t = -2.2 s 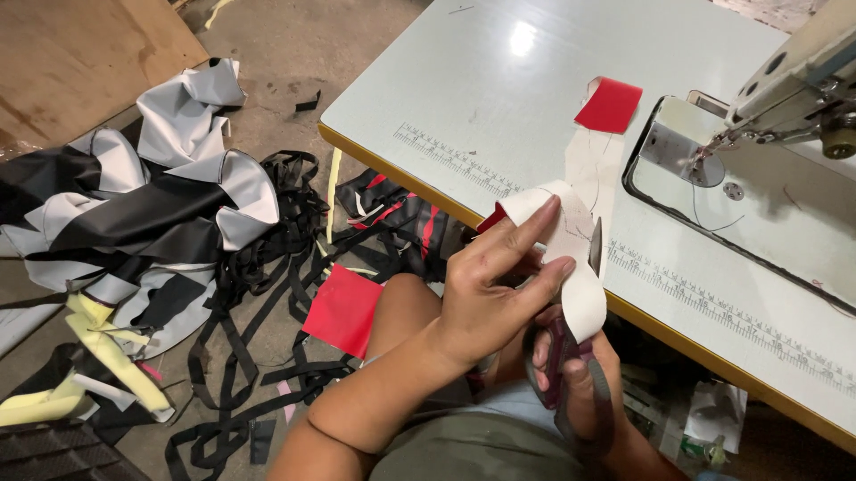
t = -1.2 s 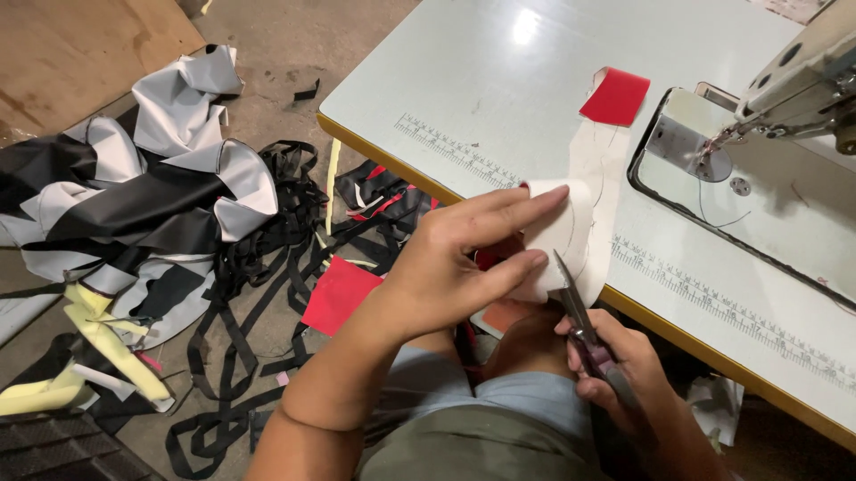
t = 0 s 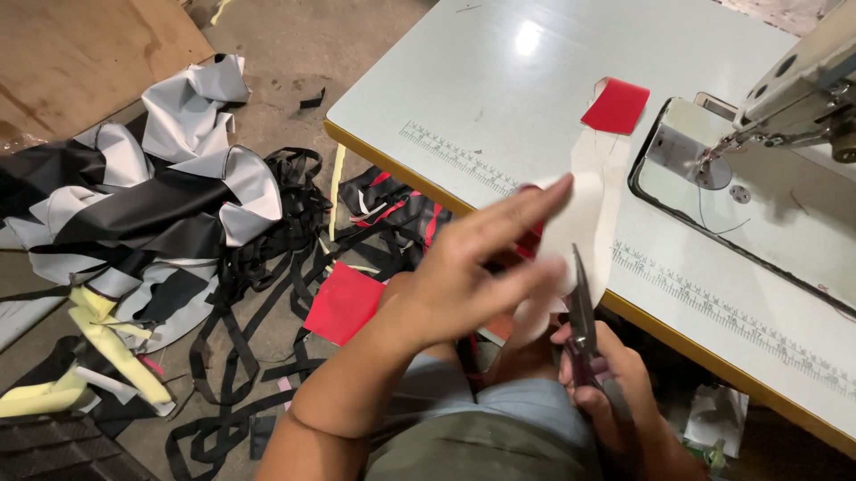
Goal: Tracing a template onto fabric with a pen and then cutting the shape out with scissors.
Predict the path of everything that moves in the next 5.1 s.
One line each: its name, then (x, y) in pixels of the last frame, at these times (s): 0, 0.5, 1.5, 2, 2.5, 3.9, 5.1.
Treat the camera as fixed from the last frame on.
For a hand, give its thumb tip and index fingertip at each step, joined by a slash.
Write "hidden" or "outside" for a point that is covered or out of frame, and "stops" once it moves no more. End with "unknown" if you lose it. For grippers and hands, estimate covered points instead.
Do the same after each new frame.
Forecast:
large scissors with maroon and grey handles: (584, 339) (583, 337) (583, 332) (585, 326) (589, 323) (602, 352) (586, 334)
red fabric strip with white traced backing: (567, 243) (578, 247) (573, 241) (572, 247) (581, 227) (600, 253) (585, 239)
left hand: (561, 281)/(563, 187) (555, 293)/(578, 202) (572, 262)/(561, 214) (573, 270)/(569, 204) (582, 268)/(577, 189) (597, 280)/(583, 242) (563, 265)/(562, 228)
right hand: (587, 394)/(556, 342) (581, 388)/(555, 336) (582, 384)/(550, 346) (581, 377)/(553, 331) (583, 373)/(558, 320) (606, 386)/(558, 325) (590, 395)/(557, 330)

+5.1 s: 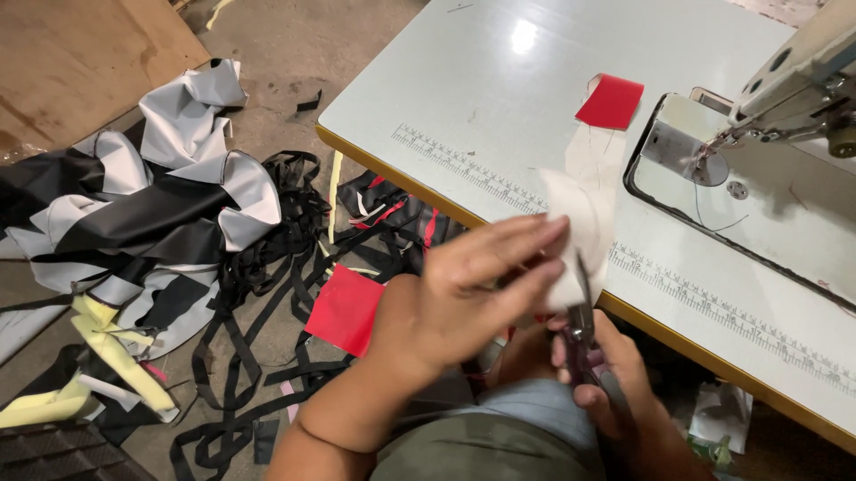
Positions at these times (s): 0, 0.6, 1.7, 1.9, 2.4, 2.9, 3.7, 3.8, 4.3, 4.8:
large scissors with maroon and grey handles: (583, 334) (589, 334) (618, 313) (626, 306) (638, 297) (674, 301) (663, 299) (660, 299) (658, 301) (553, 312)
red fabric strip with white traced backing: (578, 240) (580, 251) (580, 286) (566, 284) (585, 348) (581, 315) (568, 329) (566, 314) (528, 259) (512, 240)
left hand: (557, 266)/(554, 229) (564, 281)/(560, 234) (545, 319)/(587, 270) (546, 311)/(576, 254) (566, 328)/(596, 300) (574, 333)/(580, 297) (571, 323)/(567, 319) (568, 320)/(564, 320) (543, 289)/(540, 273) (542, 271)/(542, 261)
right hand: (587, 397)/(555, 330) (584, 385)/(556, 338) (613, 351)/(592, 321) (619, 350)/(592, 304) (602, 326)/(581, 318) (597, 319)/(628, 288) (590, 315)/(627, 287) (586, 316)/(624, 286) (608, 324)/(618, 286) (546, 364)/(531, 319)

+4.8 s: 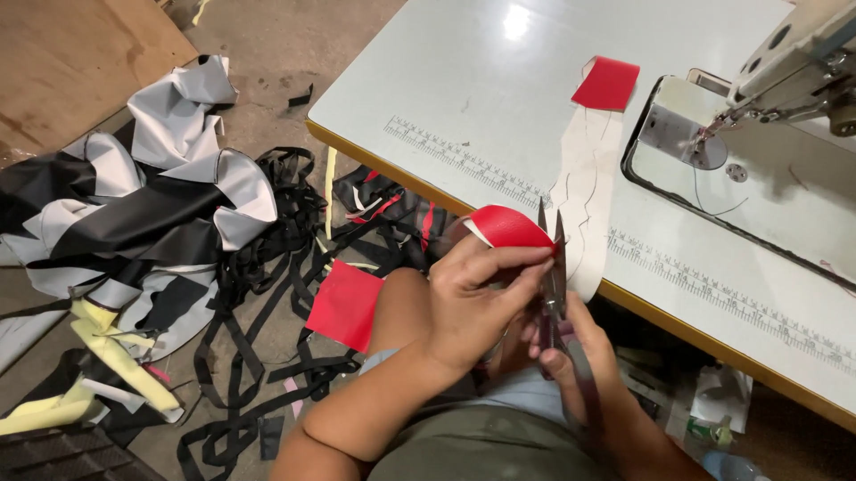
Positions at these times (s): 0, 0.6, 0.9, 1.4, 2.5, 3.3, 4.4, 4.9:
large scissors with maroon and grey handles: (554, 302) (575, 301) (589, 302) (742, 312) (685, 299) (572, 310) (574, 303) (696, 279)
red fabric strip with white traced backing: (511, 230) (540, 262) (552, 270) (550, 278) (577, 295) (521, 230) (555, 268) (567, 292)
left hand: (542, 261)/(542, 251) (566, 268)/(555, 258) (575, 277)/(564, 270) (497, 243)/(499, 200) (575, 315)/(578, 303) (549, 267)/(539, 242) (568, 266)/(559, 268) (596, 298)/(593, 281)
right hand: (548, 355)/(532, 309) (574, 352)/(542, 318) (593, 340)/(561, 317) (646, 317)/(699, 287) (597, 311)/(651, 279) (565, 362)/(550, 296) (573, 352)/(540, 308) (611, 298)/(659, 260)

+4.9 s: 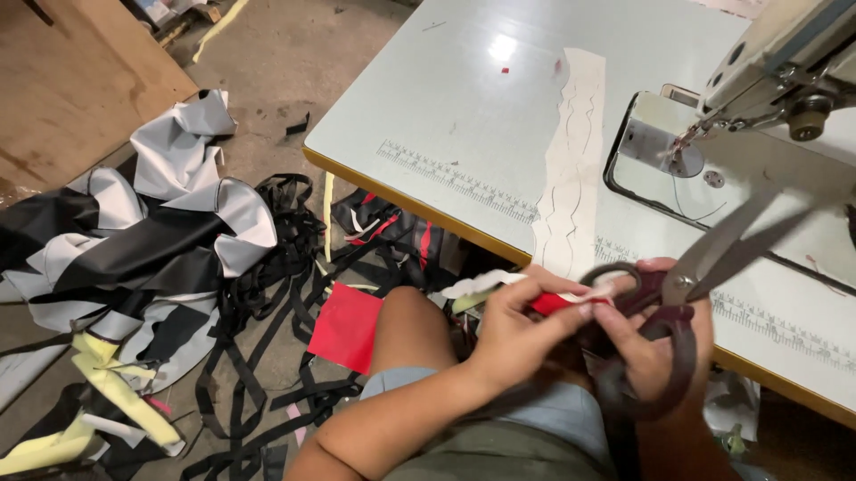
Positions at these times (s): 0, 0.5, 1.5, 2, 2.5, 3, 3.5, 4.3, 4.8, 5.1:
large scissors with maroon and grey handles: (679, 286) (637, 309) (564, 348) (569, 345) (578, 336) (589, 338) (584, 343) (584, 341) (606, 360) (597, 366)
red fabric strip with white traced backing: (551, 302) (635, 271) (834, 196) stops
wider red fabric strip with white traced backing: (570, 176) (570, 176) (515, 202) (538, 227) (555, 232) (573, 246) (569, 228) (574, 235) (577, 245) (581, 245)
left hand: (585, 308)/(582, 291) (525, 296)/(503, 286) (514, 240)/(467, 164) (544, 273)/(513, 201) (563, 301)/(546, 214) (555, 335)/(560, 216) (551, 309)/(551, 203) (551, 282)/(564, 204) (575, 283)/(542, 215) (577, 284)/(545, 214)

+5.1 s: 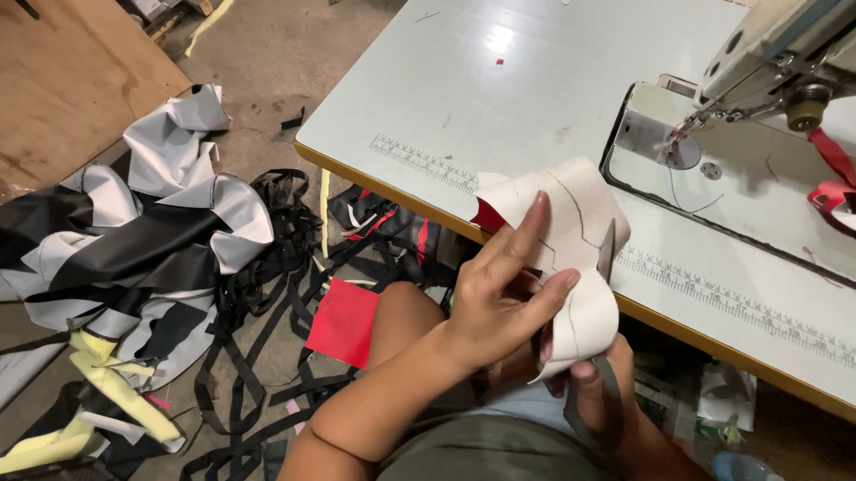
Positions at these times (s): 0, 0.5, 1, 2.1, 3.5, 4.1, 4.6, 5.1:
large scissors with maroon and grey handles: (588, 355) (577, 320) (580, 326) (596, 326) (578, 341) (595, 336) (588, 323) (587, 324)
wider red fabric strip with white traced backing: (570, 234) (564, 223) (564, 225) (578, 239) (575, 229) (580, 250) (581, 211) (588, 208)
left hand: (568, 273)/(535, 203) (548, 270)/(556, 185) (550, 272)/(562, 190) (564, 316)/(575, 205) (562, 266)/(557, 182) (567, 299)/(581, 192) (575, 288)/(573, 176) (559, 281)/(585, 188)
right hand: (582, 367)/(547, 364) (577, 384)/(553, 315) (584, 390)/(556, 331) (590, 374)/(563, 338) (579, 368)/(548, 329) (583, 364)/(557, 310) (581, 365)/(560, 328) (578, 370)/(561, 336)

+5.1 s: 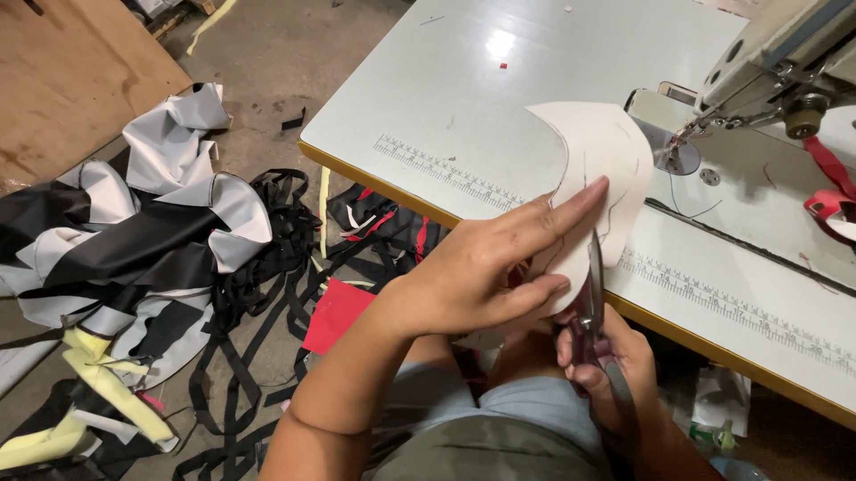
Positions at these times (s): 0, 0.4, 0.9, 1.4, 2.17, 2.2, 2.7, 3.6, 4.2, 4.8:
large scissors with maroon and grey handles: (590, 323) (592, 323) (597, 328) (585, 322) (588, 325) (588, 324) (602, 310) (608, 307) (609, 319) (572, 309)
wider red fabric strip with white traced backing: (595, 207) (592, 210) (597, 216) (579, 220) (584, 215) (584, 215) (598, 241) (588, 264) (532, 291) (509, 242)
left hand: (565, 279)/(593, 187) (570, 264)/(585, 193) (587, 259)/(580, 217) (569, 240)/(558, 193) (548, 241)/(561, 200) (548, 241)/(560, 197) (582, 264)/(570, 211) (561, 292)/(587, 235) (531, 283)/(531, 189) (501, 251)/(487, 198)
right hand: (581, 368)/(563, 336) (581, 371)/(562, 327) (593, 365)/(559, 324) (571, 367)/(555, 320) (582, 377)/(562, 324) (583, 378)/(562, 324) (600, 368)/(548, 323) (599, 343)/(584, 301) (562, 348)/(575, 313) (545, 330)/(546, 295)

